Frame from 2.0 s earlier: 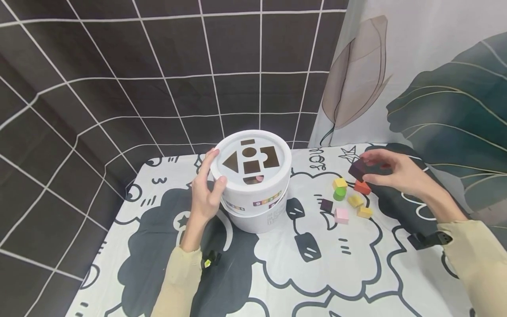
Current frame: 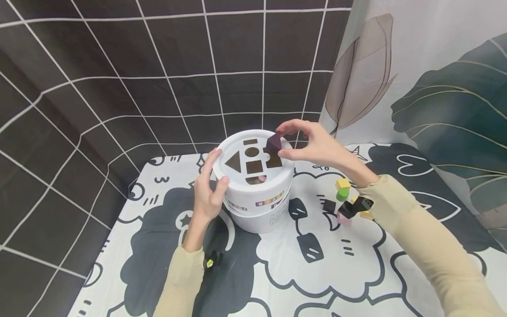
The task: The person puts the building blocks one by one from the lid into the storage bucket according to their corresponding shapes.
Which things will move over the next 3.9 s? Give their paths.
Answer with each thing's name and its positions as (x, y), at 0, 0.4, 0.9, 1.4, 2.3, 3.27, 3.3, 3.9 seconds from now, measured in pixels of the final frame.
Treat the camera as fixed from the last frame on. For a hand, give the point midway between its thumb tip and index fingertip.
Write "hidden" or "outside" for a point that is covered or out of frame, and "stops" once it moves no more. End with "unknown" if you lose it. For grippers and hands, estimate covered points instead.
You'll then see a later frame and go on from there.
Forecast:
dark purple triangular block: (273, 144) (259, 147) (246, 151) (238, 155) hidden hidden hidden hidden
right hand: (283, 142) (268, 145) (254, 149) (244, 153) (249, 150) (358, 154) (360, 156) (381, 187)

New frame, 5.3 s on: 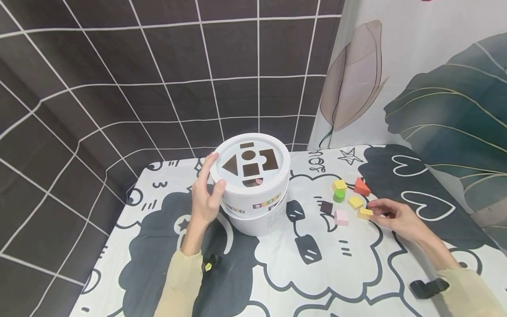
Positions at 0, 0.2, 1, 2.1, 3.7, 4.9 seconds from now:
yellow rectangular block: (365, 214) (365, 214) (366, 213) (358, 189) (286, 138) (246, 139)
right hand: (373, 214) (373, 214) (374, 215) (367, 188) (296, 136) (254, 136)

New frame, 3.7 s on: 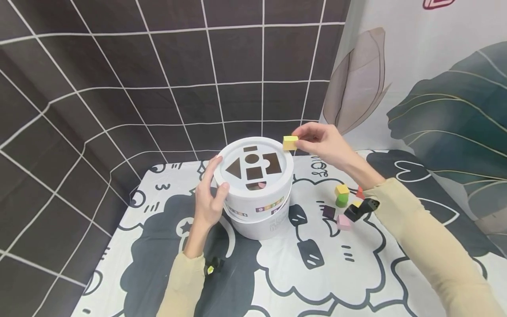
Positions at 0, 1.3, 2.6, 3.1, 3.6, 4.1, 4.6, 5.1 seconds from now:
yellow rectangular block: (290, 143) (250, 143) hidden hidden hidden hidden hidden hidden
right hand: (299, 141) (257, 139) (324, 146) (353, 166) (367, 179) (376, 188) (375, 192) (369, 190)

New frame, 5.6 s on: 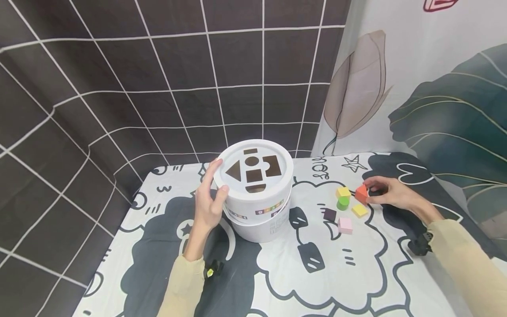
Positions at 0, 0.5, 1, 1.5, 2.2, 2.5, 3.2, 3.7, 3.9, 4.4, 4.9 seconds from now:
red-orange triangular block: (362, 194) (355, 180) (331, 162) (290, 153) (242, 159) (237, 161) (236, 175) hidden hidden hidden hidden
right hand: (369, 192) (363, 178) (341, 161) (299, 151) (251, 158) (245, 160) (242, 166) (269, 151) (287, 149) (330, 156) (355, 174)

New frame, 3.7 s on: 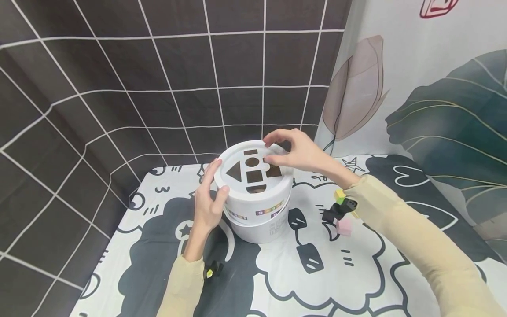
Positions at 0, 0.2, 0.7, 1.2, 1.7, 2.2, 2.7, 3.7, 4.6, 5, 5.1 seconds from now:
yellow square block: (358, 211) (358, 211) (358, 211) (358, 211) (358, 211) (358, 211) (358, 211) (357, 211) (355, 196) (347, 186) (345, 184)
right hand: (270, 151) (287, 150) (329, 157) (354, 176) (369, 196) (371, 207) (365, 210) (363, 213) (361, 197) (353, 187) (351, 185)

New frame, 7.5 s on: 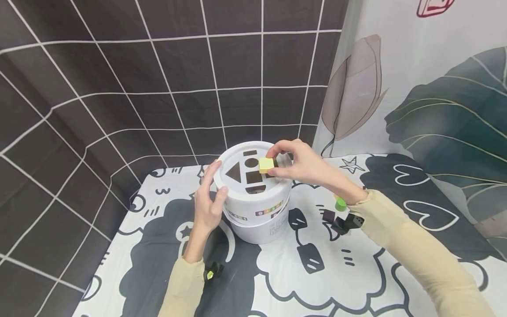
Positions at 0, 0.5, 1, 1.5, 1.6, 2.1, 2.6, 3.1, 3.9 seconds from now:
yellow square block: (266, 165) (257, 168) (253, 174) hidden hidden hidden hidden hidden hidden
right hand: (273, 168) (263, 171) (259, 175) (267, 165) (272, 161) (315, 158) (344, 174) (357, 187) (357, 192)

